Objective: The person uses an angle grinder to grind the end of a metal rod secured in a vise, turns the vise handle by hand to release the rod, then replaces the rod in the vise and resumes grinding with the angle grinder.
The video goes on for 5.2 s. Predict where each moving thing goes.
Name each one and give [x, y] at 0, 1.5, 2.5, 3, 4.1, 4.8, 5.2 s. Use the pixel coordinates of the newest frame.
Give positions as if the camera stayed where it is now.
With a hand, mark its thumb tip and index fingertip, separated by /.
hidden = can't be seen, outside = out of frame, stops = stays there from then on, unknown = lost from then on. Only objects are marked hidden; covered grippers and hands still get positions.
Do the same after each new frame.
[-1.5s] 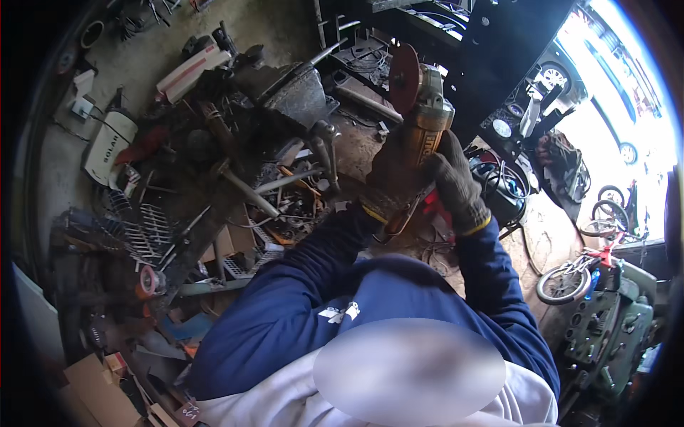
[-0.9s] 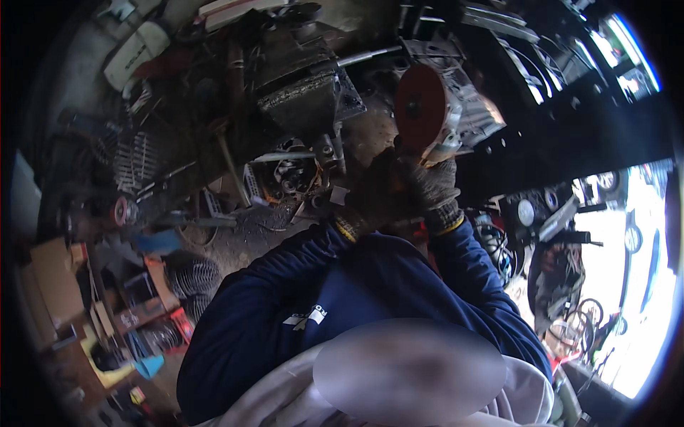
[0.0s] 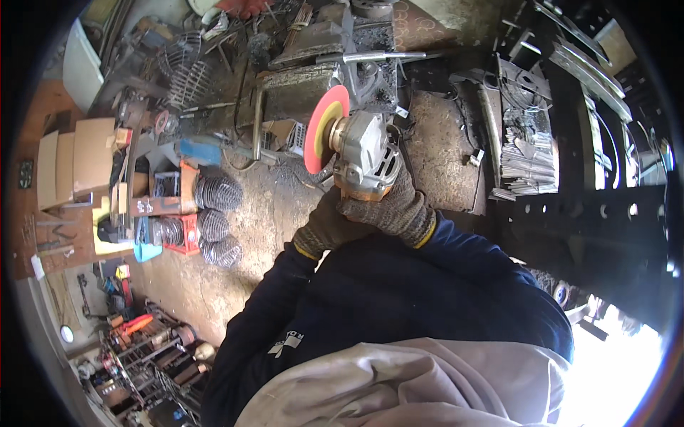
orange angle grinder with red disc: [361, 162] [376, 138] [373, 143] [378, 140] [375, 135] stops
left hand: [374, 230]/[366, 182] [408, 189]/[389, 156] [404, 190]/[385, 159] [410, 191]/[382, 156] [414, 187]/[375, 153] [409, 195]/[365, 164] [409, 193]/[370, 157]
right hand: [347, 205]/[351, 149] [401, 139]/[369, 115] [366, 167]/[364, 127] [394, 146]/[369, 120] [387, 135]/[365, 118] [381, 171]/[369, 117] [383, 169]/[368, 116]

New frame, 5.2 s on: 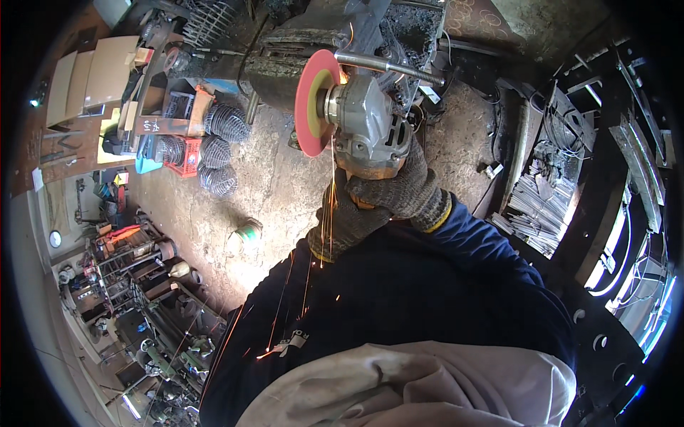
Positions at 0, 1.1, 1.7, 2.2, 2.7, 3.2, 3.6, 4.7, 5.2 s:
left hand: [389, 207]/[359, 157] [380, 213]/[345, 153] [376, 209]/[349, 162] [378, 213]/[349, 159] [380, 213]/[350, 153] [379, 211]/[355, 154] [372, 208]/[340, 161] [375, 208]/[350, 160] [381, 207]/[354, 159]
right hand: [353, 192]/[362, 120] [346, 190]/[361, 120] [352, 195]/[359, 121] [344, 191]/[364, 121] [341, 188]/[361, 119] stops

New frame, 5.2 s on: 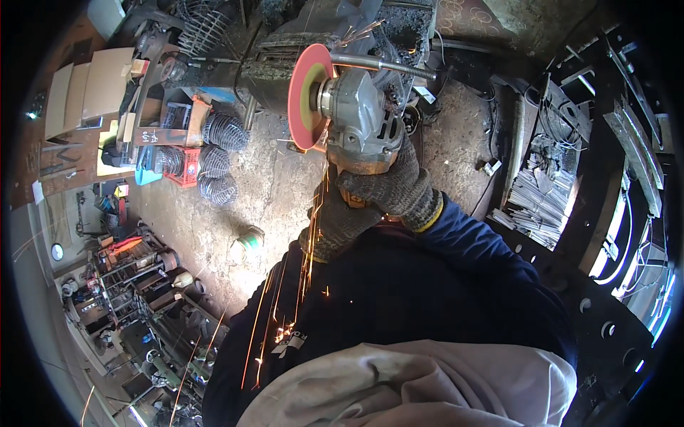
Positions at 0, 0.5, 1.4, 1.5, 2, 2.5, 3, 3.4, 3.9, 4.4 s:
left hand: [381, 207]/[352, 161] [372, 206]/[336, 157] [376, 208]/[350, 156] [382, 211]/[357, 152] [380, 216]/[354, 155] [381, 208]/[359, 154] [383, 210]/[359, 156] [376, 209]/[353, 160] [379, 211]/[361, 161] [379, 211]/[355, 158]

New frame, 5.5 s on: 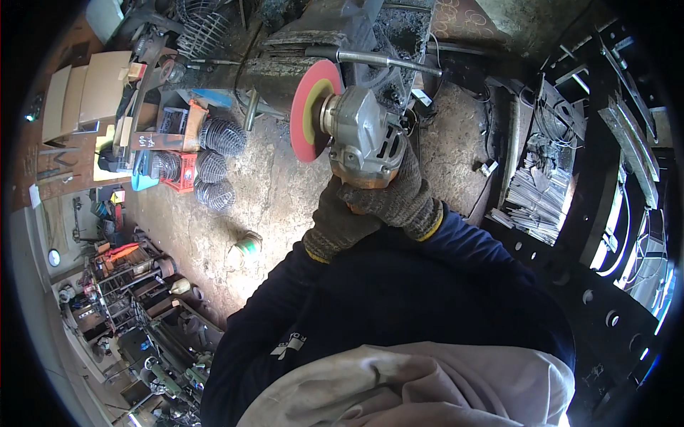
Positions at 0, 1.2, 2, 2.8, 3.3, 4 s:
orange angle grinder with red disc: [360, 146] [360, 135] [359, 129] [365, 133] stops
left hand: [384, 212]/[360, 164] [386, 211]/[360, 158] [379, 201]/[353, 157] [390, 207]/[369, 157] stops
right hand: [345, 200]/[363, 127] [347, 192]/[363, 119] [343, 189]/[363, 112] [340, 189]/[353, 119] [345, 182]/[366, 112] [345, 182]/[368, 111]

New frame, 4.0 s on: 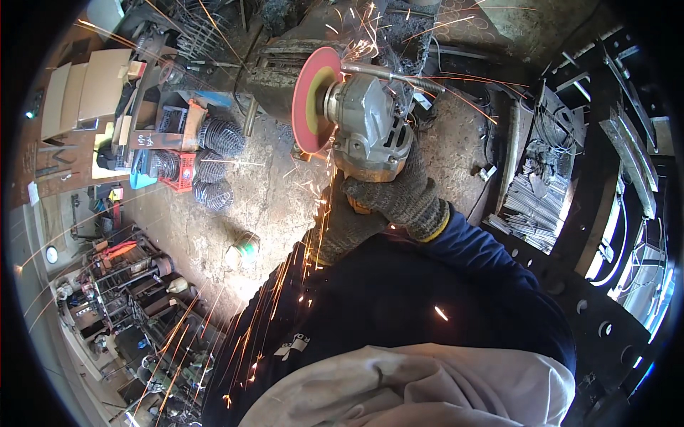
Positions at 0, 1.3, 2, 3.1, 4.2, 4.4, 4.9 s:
left hand: [391, 213]/[371, 162] [392, 211]/[370, 165] [381, 191]/[383, 177] [392, 210]/[375, 166] [394, 214]/[378, 166] [392, 213]/[378, 168] [388, 212]/[367, 163]

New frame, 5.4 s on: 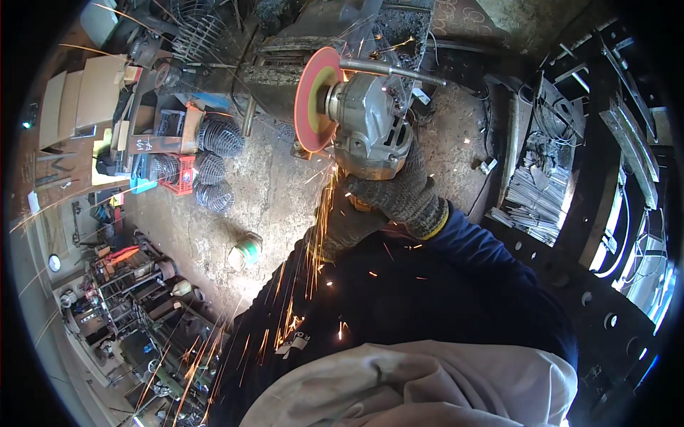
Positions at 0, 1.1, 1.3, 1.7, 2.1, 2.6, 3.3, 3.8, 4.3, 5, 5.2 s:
orange angle grinder with red disc: [367, 137] [364, 133] [366, 132] [364, 132] [320, 164] [250, 164] [252, 171] [224, 201] [195, 142] [230, 52] [233, 47]
left hand: [391, 211]/[372, 163] [374, 209]/[359, 169] [383, 211]/[358, 162] [383, 204]/[355, 161] [372, 211]/[359, 179] [323, 233]/[304, 221] [317, 236]/[300, 227] [276, 259]/[277, 221] [220, 168]/[208, 160] [239, 75]/[225, 74] [241, 73]/[226, 69]
right hand: [343, 189]/[364, 121] [341, 188]/[364, 119] [344, 184]/[366, 117] [350, 192]/[364, 119] [321, 228]/[334, 137] [233, 228]/[236, 158] [225, 227]/[241, 157] [217, 244]/[208, 202] [287, 228]/[290, 191] [358, 186]/[361, 173] [357, 188]/[357, 171]

